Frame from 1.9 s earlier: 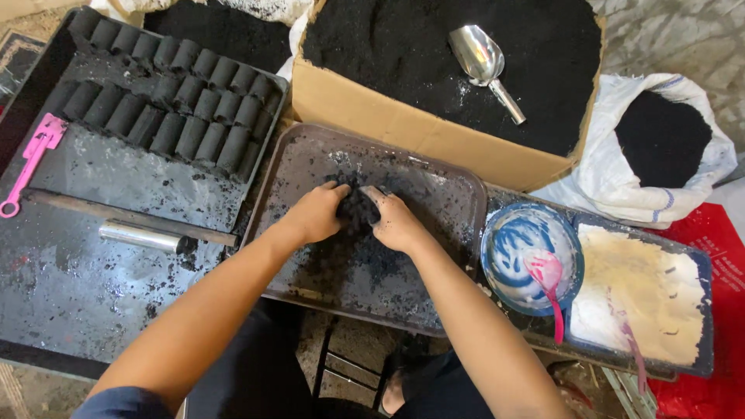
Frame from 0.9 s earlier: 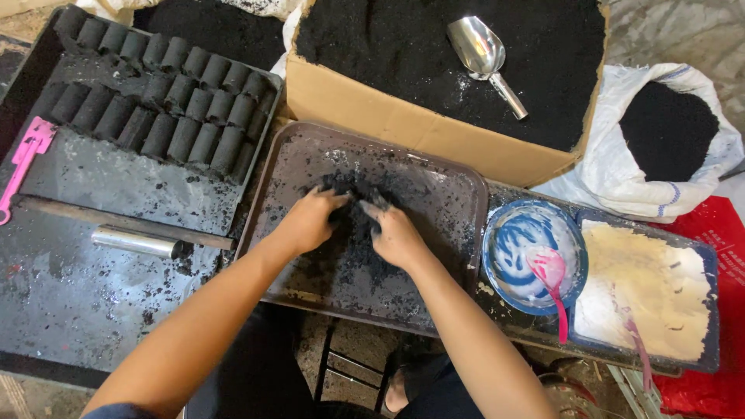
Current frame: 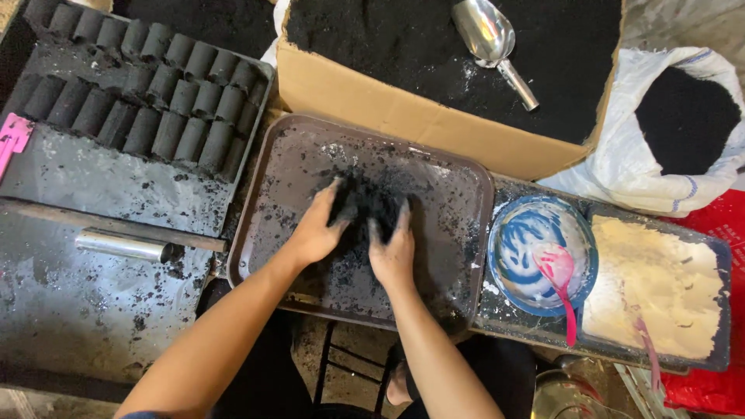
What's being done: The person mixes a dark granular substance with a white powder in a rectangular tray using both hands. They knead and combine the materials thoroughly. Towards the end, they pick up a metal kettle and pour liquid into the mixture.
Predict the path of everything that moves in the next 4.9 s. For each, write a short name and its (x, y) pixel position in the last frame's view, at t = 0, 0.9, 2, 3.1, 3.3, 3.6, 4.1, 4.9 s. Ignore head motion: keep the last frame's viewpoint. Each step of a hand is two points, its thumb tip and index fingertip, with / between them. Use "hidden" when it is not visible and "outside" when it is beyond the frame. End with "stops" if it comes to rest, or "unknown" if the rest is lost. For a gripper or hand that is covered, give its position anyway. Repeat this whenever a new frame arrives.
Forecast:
black charcoal mixture: (367, 209) (353, 234) (358, 219) (363, 219) (366, 220) (361, 219) stops
left hand: (349, 221)/(341, 179) (339, 272)/(348, 204) (326, 207)/(344, 190) (346, 199)/(350, 197) (339, 194)/(341, 196) (333, 185)/(338, 194) (327, 182)/(323, 197) (334, 197)/(333, 212)
right hand: (373, 220)/(401, 200) (362, 263)/(357, 204) (383, 224)/(377, 203) (376, 192)/(379, 192) (379, 196)/(369, 205) (376, 206)/(371, 209) (368, 188)/(369, 198) (364, 197)/(369, 208)

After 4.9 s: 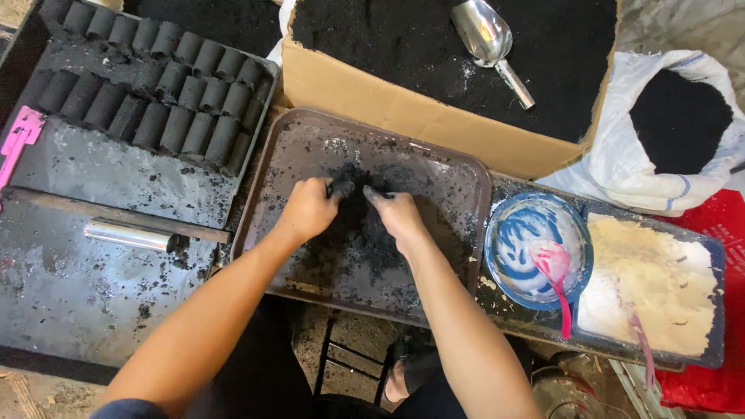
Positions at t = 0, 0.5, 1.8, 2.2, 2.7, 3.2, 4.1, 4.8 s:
black charcoal mixture: (357, 213) (355, 212) (353, 193) (353, 216) (348, 216) (356, 202) (360, 212) (357, 215)
left hand: (334, 190)/(333, 204) (330, 209)/(338, 194) (353, 228)/(336, 164) (332, 257)/(328, 182) (333, 231)/(343, 181) (321, 198)/(342, 173) (337, 189)/(343, 191) (335, 200)/(340, 195)
right hand: (364, 190)/(368, 201) (368, 203)/(368, 202) (362, 189)/(377, 169) (330, 198)/(332, 176) (362, 230)/(351, 197) (367, 206)/(368, 189) (375, 186)/(380, 197) (366, 206)/(378, 196)

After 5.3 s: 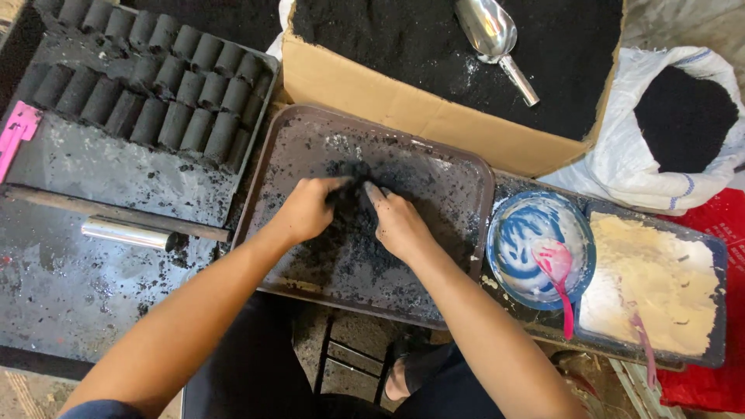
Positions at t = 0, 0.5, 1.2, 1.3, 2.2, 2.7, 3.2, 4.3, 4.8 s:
left hand: (338, 194)/(355, 176) (328, 229)/(320, 188) (346, 187)/(346, 161) (348, 180)/(357, 163) (330, 219)/(348, 182) (331, 196)/(348, 182) (328, 239)/(335, 212) (364, 226)/(364, 188) (338, 210)/(360, 186)
right hand: (388, 223)/(371, 192) (380, 231)/(375, 199) (381, 177)/(387, 168) (371, 173)/(371, 166) (376, 225)/(366, 182) (385, 211)/(386, 187) (378, 240)/(386, 207) (371, 231)/(369, 190) (378, 221)/(377, 187)

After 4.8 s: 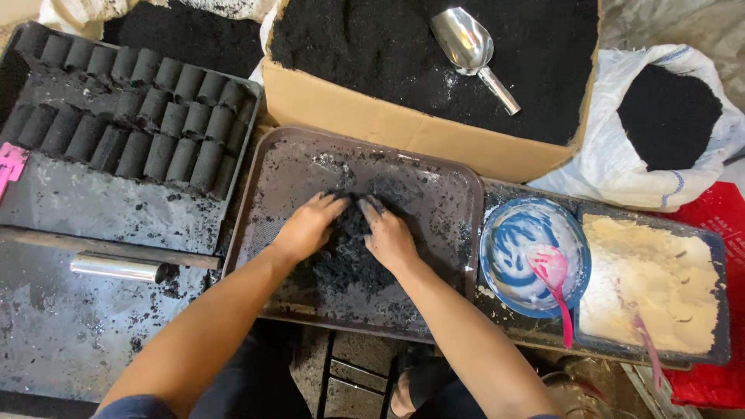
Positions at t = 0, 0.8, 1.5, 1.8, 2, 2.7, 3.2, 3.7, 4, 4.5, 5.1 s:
black charcoal mixture: (349, 241) (346, 244) (349, 241) (356, 228) (352, 237) (351, 240) (351, 233) (347, 239) (344, 246) (352, 224) (352, 238)
left hand: (326, 232)/(346, 206) (319, 244)/(333, 212) (327, 293)/(308, 234) (356, 258)/(331, 209) (326, 225)/(298, 193) (351, 182)/(340, 159) (327, 244)/(326, 194) (352, 261)/(342, 196) (339, 275)/(340, 212) (320, 218)/(341, 197) (323, 228)/(334, 199)
right hand: (367, 240)/(364, 206) (372, 242)/(367, 218) (385, 276)/(408, 251) (368, 247)/(379, 224) (420, 244)/(433, 227) (367, 179)/(366, 167) (377, 224)/(376, 210) (351, 259)/(345, 213) (356, 256)/(348, 225) (365, 231)/(364, 203) (365, 228)/(374, 207)

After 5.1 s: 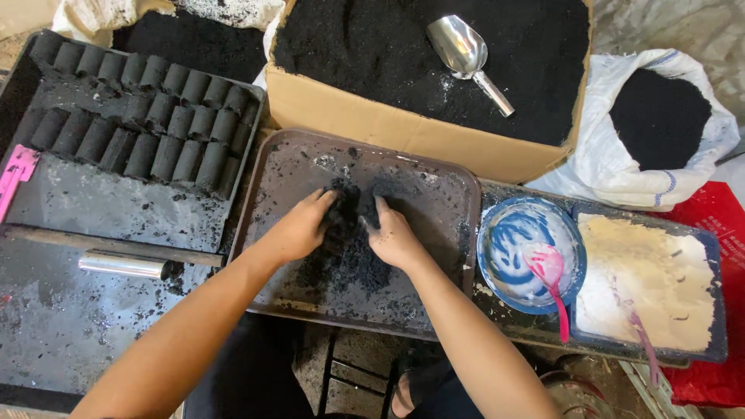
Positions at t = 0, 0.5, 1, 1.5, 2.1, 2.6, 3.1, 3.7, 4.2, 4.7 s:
black charcoal mixture: (354, 230) (347, 233) (351, 228) (342, 249) (350, 220) (348, 230) (349, 233) (348, 230) (348, 220) (352, 233)
left hand: (326, 220)/(337, 193) (321, 226)/(337, 196) (333, 246)/(326, 198) (326, 287)/(335, 216) (323, 220)/(338, 198) (311, 232)/(338, 206) (326, 236)/(338, 207) (329, 245)/(336, 226) (349, 241)/(326, 204) (346, 195)/(335, 167)
right hand: (367, 221)/(376, 201) (370, 236)/(365, 202) (376, 232)/(378, 199) (358, 264)/(347, 219) (368, 218)/(360, 188) (370, 229)/(359, 205) (362, 237)/(365, 205) (370, 261)/(356, 222) (355, 234)/(379, 207) (357, 194)/(352, 177)

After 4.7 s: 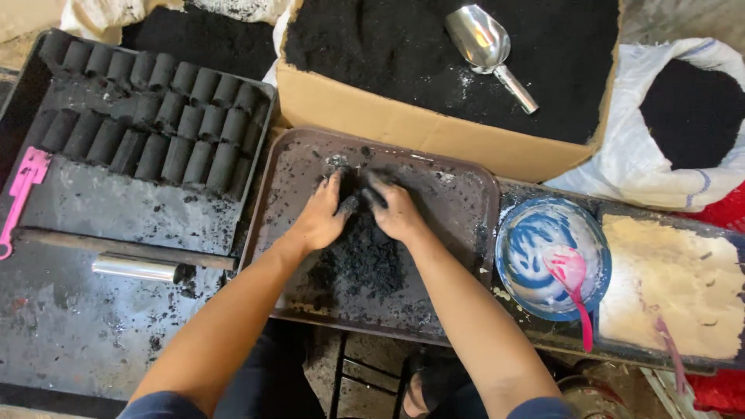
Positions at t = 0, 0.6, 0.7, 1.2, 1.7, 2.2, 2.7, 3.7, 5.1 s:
black charcoal mixture: (363, 239) (360, 250) (361, 246) (362, 232) (362, 235) (359, 232) (360, 241) (356, 258) (364, 232)
left hand: (358, 200)/(346, 170) (342, 262)/(356, 216) (335, 248)/(357, 207) (331, 208)/(350, 195) (345, 235)/(356, 216) (339, 232)/(346, 197) (335, 229)/(346, 220) (331, 296)/(349, 224) (329, 240)/(341, 220)
right hand: (369, 197)/(363, 179) (376, 255)/(365, 223) (377, 248)/(366, 215) (380, 230)/(373, 203) (383, 234)/(386, 211) (369, 229)/(368, 201) (380, 233)/(376, 216) (382, 287)/(365, 228) (386, 238)/(382, 213)

